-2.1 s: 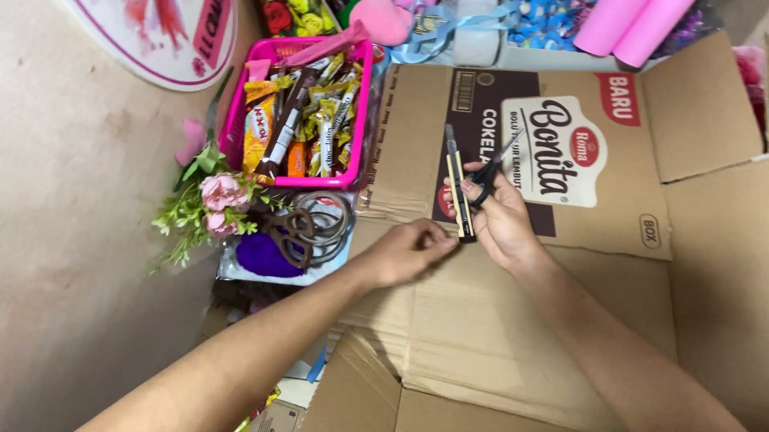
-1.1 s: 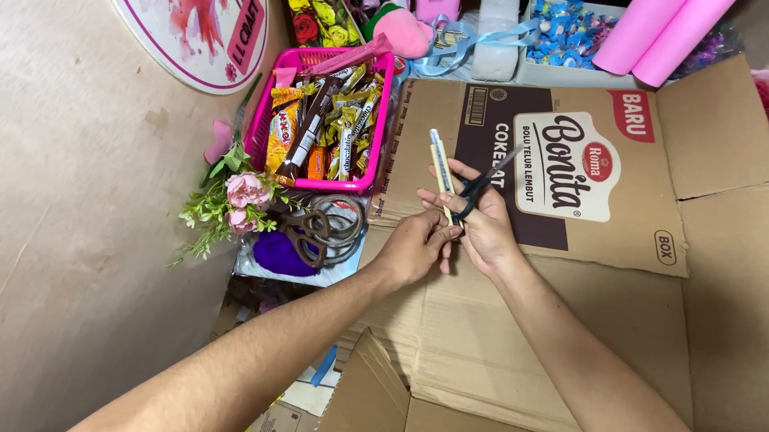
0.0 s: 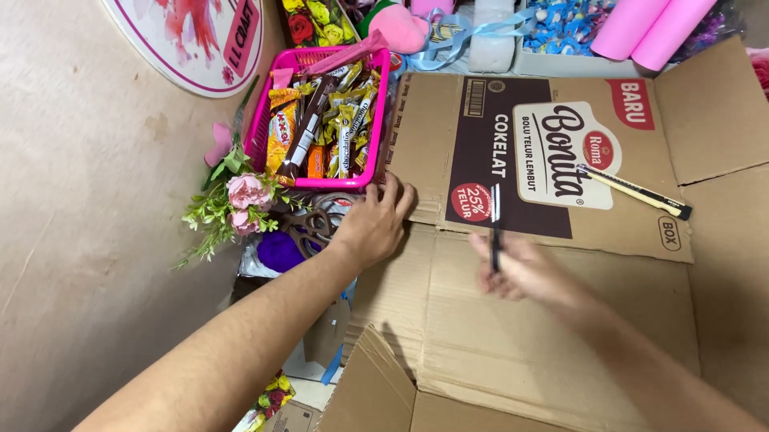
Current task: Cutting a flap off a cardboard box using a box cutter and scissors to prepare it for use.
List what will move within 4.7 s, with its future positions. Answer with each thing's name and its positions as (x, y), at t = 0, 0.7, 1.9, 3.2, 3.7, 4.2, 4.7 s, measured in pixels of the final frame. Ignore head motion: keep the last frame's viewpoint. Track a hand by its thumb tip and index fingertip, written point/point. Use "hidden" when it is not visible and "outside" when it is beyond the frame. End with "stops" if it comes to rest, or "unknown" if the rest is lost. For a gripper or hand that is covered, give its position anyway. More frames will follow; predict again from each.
black-handled scissors: (495, 238) (456, 235) (447, 255) (446, 257) (447, 252) (445, 244) (435, 246)
left hand: (400, 226)/(406, 185) (406, 221)/(388, 180) (400, 226)/(389, 175) (387, 190)/(364, 169) (414, 205)/(420, 214) (415, 203)/(421, 216) (408, 210)/(415, 224)
right hand: (468, 230)/(477, 265) (455, 210)/(438, 243) (439, 241)/(426, 271) (441, 249)/(428, 278) (442, 244)/(429, 272) (437, 235)/(427, 260) (425, 240)/(416, 264)

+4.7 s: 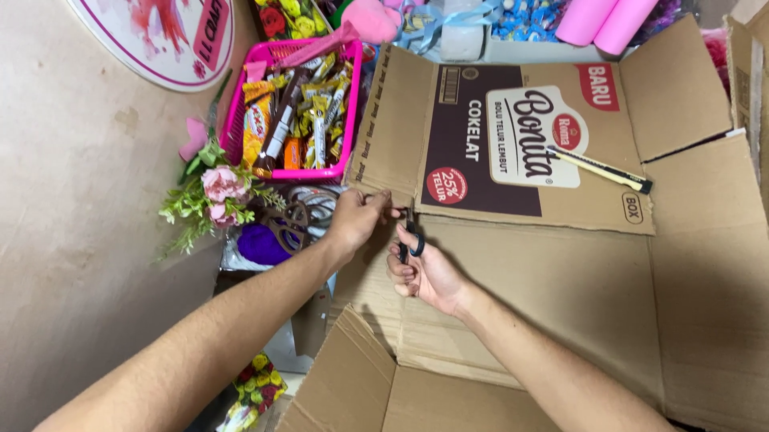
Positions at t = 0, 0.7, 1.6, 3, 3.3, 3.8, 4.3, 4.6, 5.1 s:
black-handled scissors: (410, 230) (413, 227) (412, 222) (414, 213) (427, 238) (477, 178) (439, 183) (424, 198) (441, 207)
left hand: (383, 197)/(391, 210) (385, 195)/(395, 208) (385, 194)/(394, 207) (381, 194)/(391, 208) (386, 195)/(399, 214) (381, 190)/(396, 209) (429, 204)/(426, 205) (448, 207)/(443, 197) (401, 189)/(413, 227)
right hand: (399, 224)/(392, 249) (396, 223)/(400, 246) (395, 214)/(405, 241) (397, 207)/(399, 230) (424, 260)/(422, 258) (504, 193)/(500, 180) (432, 200)/(424, 197) (427, 216)/(424, 196) (430, 209)/(424, 214)

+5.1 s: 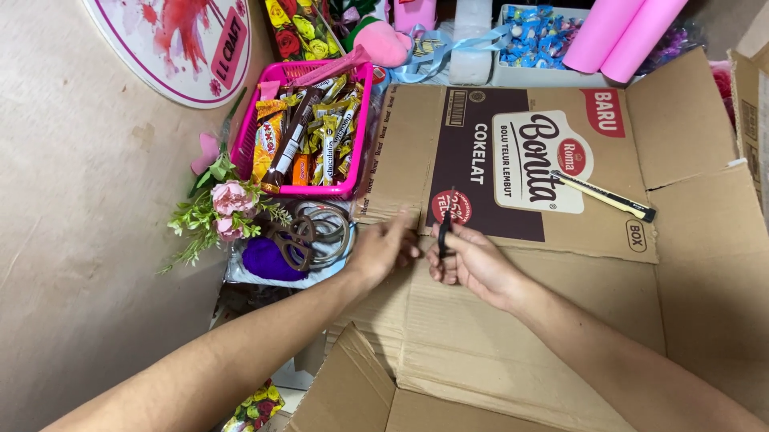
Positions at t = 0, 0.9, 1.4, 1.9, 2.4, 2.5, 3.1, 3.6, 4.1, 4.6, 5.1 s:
black-handled scissors: (446, 227) (440, 221) (428, 220) (426, 223) (421, 222) (419, 223) (416, 249) (417, 225) (421, 212) stops
left hand: (406, 209)/(417, 246) (380, 198)/(387, 207) (376, 198)/(385, 210) (380, 195)/(392, 215) (376, 198)/(390, 214) (375, 195)/(388, 209) (379, 191)/(387, 203) (397, 203)/(402, 220) (397, 201)/(401, 214) (397, 203)/(399, 218) (397, 203)/(398, 222)
right hand: (435, 229)/(429, 234) (461, 212)/(426, 235) (437, 211)/(399, 230) (416, 219)/(409, 242) (411, 214)/(395, 230) (410, 214)/(392, 228) (402, 246)/(390, 264) (404, 217)/(393, 231) (411, 196)/(399, 221) (404, 202)/(397, 218) (401, 204)/(400, 223)

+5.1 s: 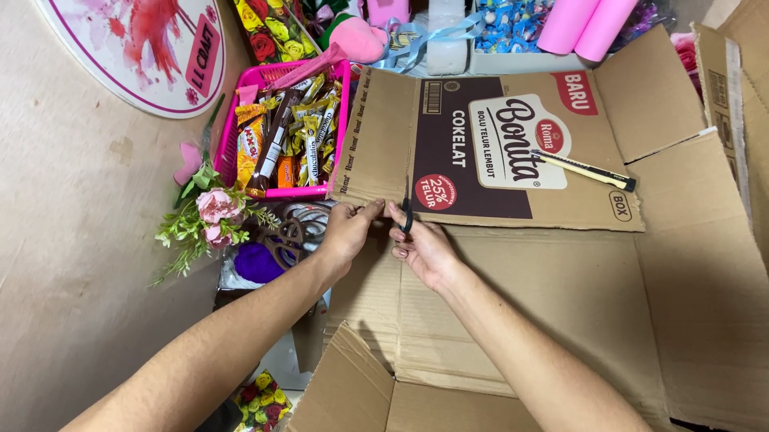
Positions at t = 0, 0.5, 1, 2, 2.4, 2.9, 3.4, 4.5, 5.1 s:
black-handled scissors: (406, 209) (408, 208) (405, 211) (420, 203) (420, 200) (420, 201) (423, 203) (422, 209) (419, 204)
left hand: (383, 198)/(386, 216) (382, 197)/(385, 215) (387, 193)/(388, 213) (390, 202)/(397, 220) (388, 203)/(397, 222) (368, 188)/(363, 187) (375, 186)/(363, 177) (341, 244)/(375, 195) (355, 229)/(388, 187)
right hand: (386, 197)/(387, 216) (386, 192)/(382, 210) (384, 197)/(379, 215) (422, 173)/(406, 216) (424, 172)/(416, 213) (422, 177)/(411, 209) (427, 178)/(417, 209) (419, 193)/(402, 210) (417, 187)/(396, 208)

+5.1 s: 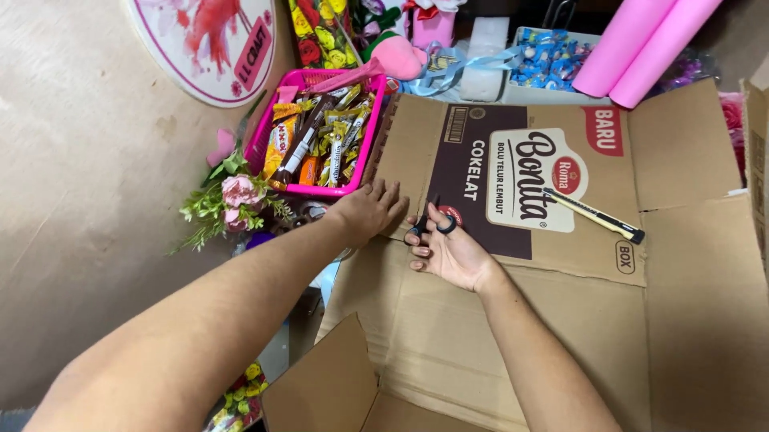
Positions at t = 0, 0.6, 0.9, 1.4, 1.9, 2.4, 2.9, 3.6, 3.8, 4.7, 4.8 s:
black-handled scissors: (428, 220) (433, 222) (432, 223) (424, 211) (437, 225) (429, 229) (430, 234) (430, 234) (432, 233) (453, 214) (445, 224)
left hand: (364, 235)/(403, 200) (379, 210)/(410, 198) (381, 208)/(411, 200) (380, 207)/(407, 197) (386, 212)/(413, 198) (371, 214)/(382, 176) (378, 220)/(384, 173) (400, 209)/(386, 177) (394, 208)/(386, 180) (389, 201)/(373, 174) (391, 199)/(380, 174)
right hand: (429, 204)/(406, 221) (450, 197)/(422, 234) (446, 197)/(418, 235) (422, 185)/(407, 221) (426, 211)/(422, 234) (416, 225)/(414, 241) (414, 228)/(418, 241) (412, 233)/(417, 241) (408, 242)/(413, 238) (456, 239)/(471, 213) (441, 247)/(461, 224)

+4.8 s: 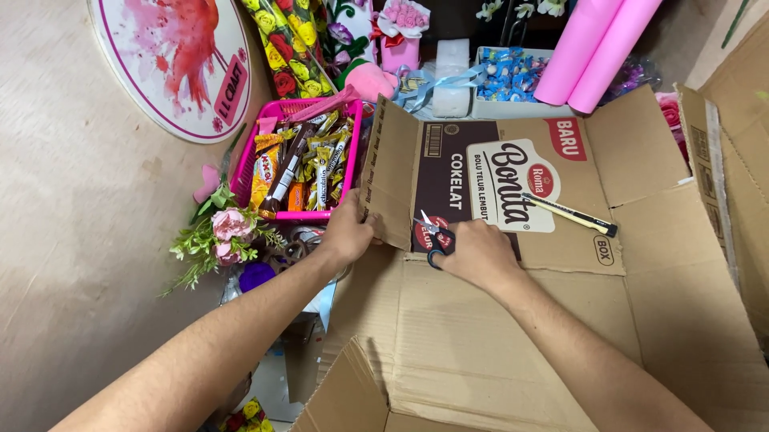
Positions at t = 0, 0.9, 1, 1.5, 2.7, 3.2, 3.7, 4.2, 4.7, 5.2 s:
black-handled scissors: (436, 235) (410, 238) (406, 245) (404, 248) hidden hidden hidden (402, 249) (423, 236) (427, 239)
left hand: (383, 217)/(369, 194) (386, 211)/(377, 198) (381, 210)/(378, 200) (380, 215)/(373, 204) (377, 214)/(372, 203) (376, 214)/(376, 207) (381, 220)/(375, 210) (372, 212)/(363, 197) (369, 212)/(365, 199) (398, 189)/(392, 183)
right hand: (435, 258)/(451, 233) (400, 252)/(426, 240) (399, 253)/(425, 234) (404, 254)/(422, 230) (405, 252)/(413, 238) (404, 252)/(405, 241) (405, 251)/(413, 235) (405, 253)/(417, 238) (427, 254)/(436, 244) (426, 253)/(434, 244)

